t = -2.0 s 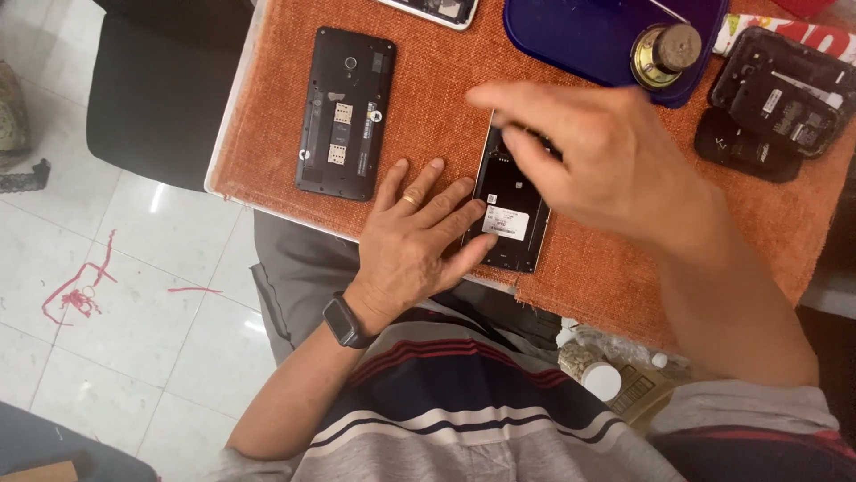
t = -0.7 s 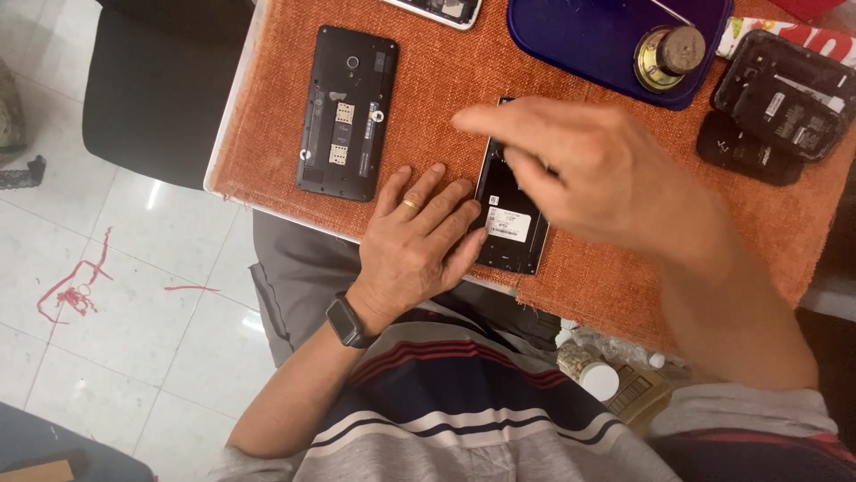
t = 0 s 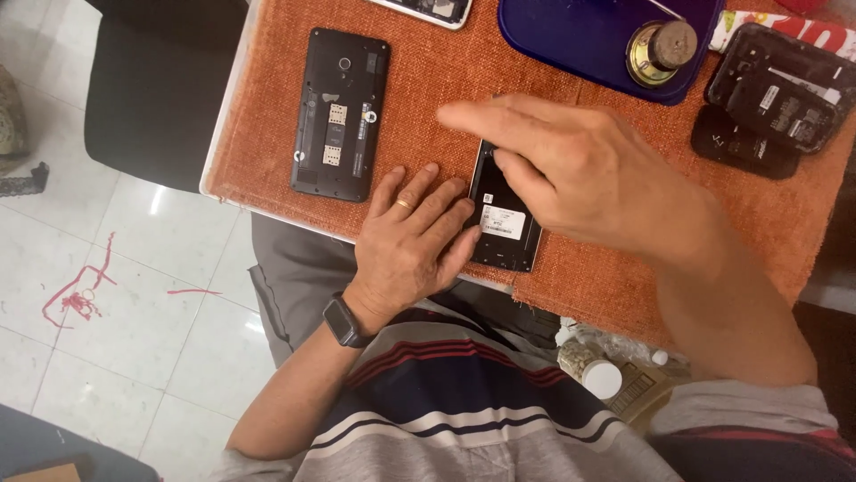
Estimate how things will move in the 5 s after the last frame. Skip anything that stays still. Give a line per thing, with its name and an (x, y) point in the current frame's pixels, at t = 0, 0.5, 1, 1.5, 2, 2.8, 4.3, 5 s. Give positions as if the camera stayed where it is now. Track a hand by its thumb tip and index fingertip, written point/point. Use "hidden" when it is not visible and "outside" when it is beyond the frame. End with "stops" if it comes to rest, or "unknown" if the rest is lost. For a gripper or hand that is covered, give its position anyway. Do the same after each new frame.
small precision screwdriver: (532, 150) (530, 139) (535, 160) (532, 132) (532, 134) (532, 138) hidden (522, 130)
right hand: (499, 140)/(449, 108) (496, 129)/(471, 91) (499, 136)/(458, 110) (490, 123)/(475, 97) (501, 142)/(461, 115) (495, 129)/(477, 82) (489, 142)/(463, 111) (493, 122)/(464, 83)

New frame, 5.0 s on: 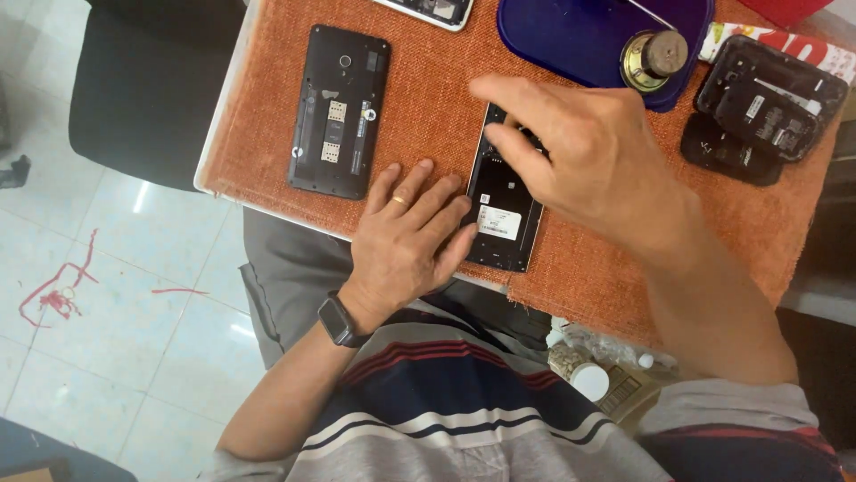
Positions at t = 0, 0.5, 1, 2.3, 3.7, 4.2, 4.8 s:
small precision screwdriver: (527, 133) (529, 142) (531, 152) (533, 133) (521, 132) (525, 132) (532, 122)
right hand: (498, 124)/(471, 85) (500, 143)/(456, 107) (506, 131)/(465, 98) (503, 122)/(471, 82) (501, 128)/(481, 110) (514, 127)/(470, 77) (495, 120)/(496, 76)

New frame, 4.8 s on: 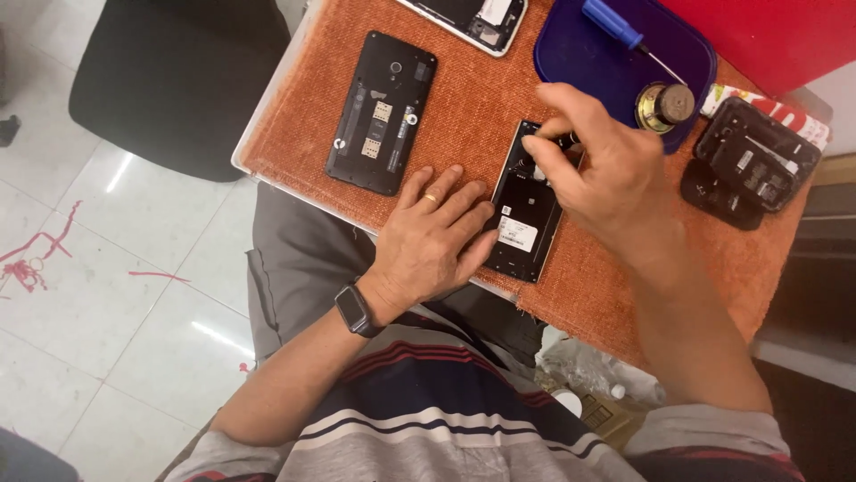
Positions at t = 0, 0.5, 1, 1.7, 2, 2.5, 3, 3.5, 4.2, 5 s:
small precision screwdriver: (566, 139) (560, 140) (562, 145) (553, 156) hidden hidden hidden hidden hidden (551, 154)
right hand: (531, 134)/(541, 94) (547, 143)/(543, 85) (536, 136)/(535, 98) (534, 144)/(521, 107) (532, 139)/(522, 110) (531, 148)/(515, 123) (525, 152)/(511, 124) (535, 149)/(507, 114) (531, 152)/(507, 114) (540, 144)/(511, 109)

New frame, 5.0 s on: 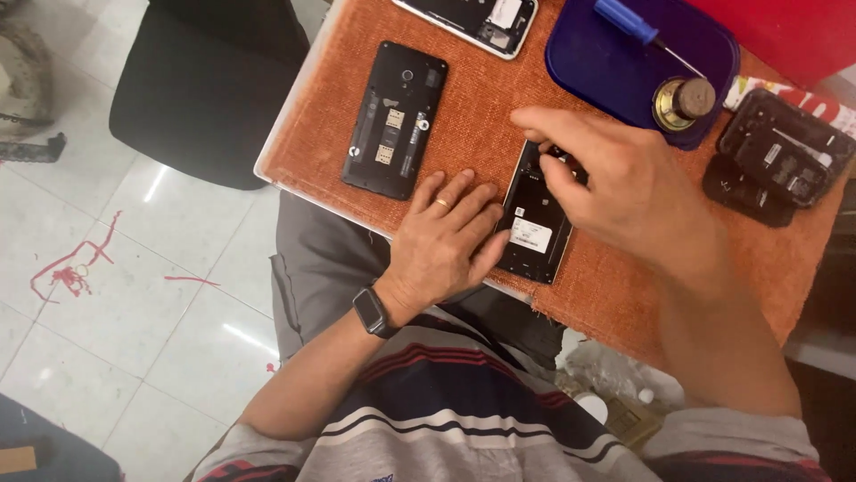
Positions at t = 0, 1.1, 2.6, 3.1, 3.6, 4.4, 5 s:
small precision screwdriver: (562, 157) (578, 146) hidden (567, 151) (569, 153) (570, 149) hidden
right hand: (550, 147)/(520, 114) (552, 140)/(545, 116) (570, 142)/(566, 106) (555, 154)/(535, 114) (553, 139)/(529, 105) (542, 135)/(533, 110) (542, 143)/(529, 129)

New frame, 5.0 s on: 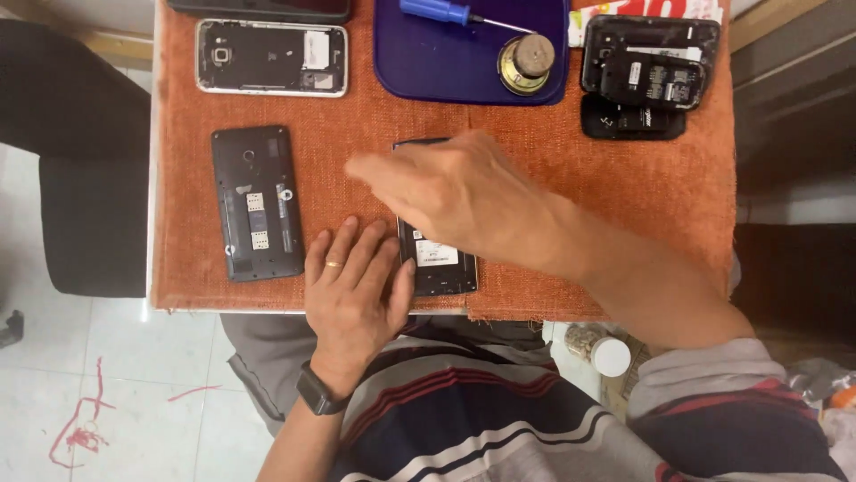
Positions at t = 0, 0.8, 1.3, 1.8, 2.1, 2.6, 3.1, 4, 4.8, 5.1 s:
small precision screwdriver: hidden hidden (415, 172) hidden hidden hidden hidden (417, 193) (406, 177) (411, 185)
right hand: (384, 175)/(357, 172) (398, 177)/(346, 164) (382, 172)/(355, 150) (379, 174)/(354, 156) (376, 170)/(359, 165) (385, 181)/(343, 173) (389, 171)/(354, 171) (396, 178)/(342, 158) (396, 172)/(343, 147) (397, 172)/(345, 156)

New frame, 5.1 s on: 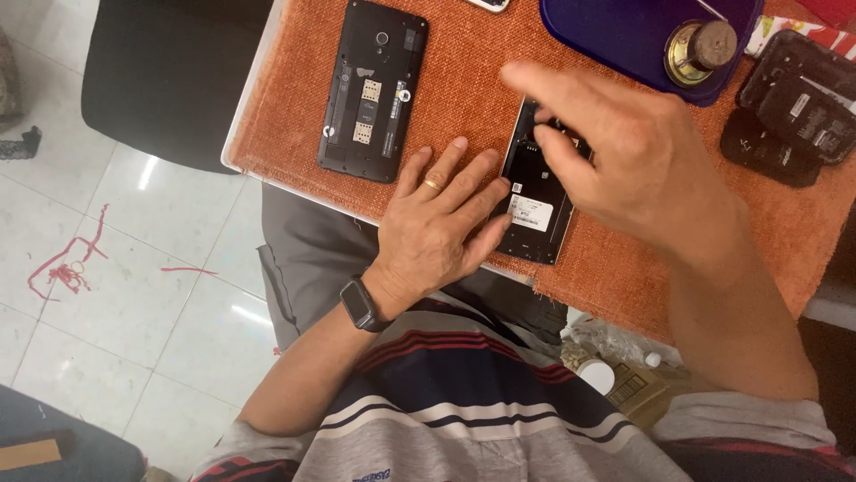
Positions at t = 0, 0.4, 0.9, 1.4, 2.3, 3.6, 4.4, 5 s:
right hand: (550, 113)/(513, 72) (532, 110)/(521, 76) (540, 113)/(513, 81) (544, 107)/(521, 60) (545, 122)/(505, 98) (544, 107)/(524, 63) (537, 114)/(519, 73) (529, 115)/(515, 94)

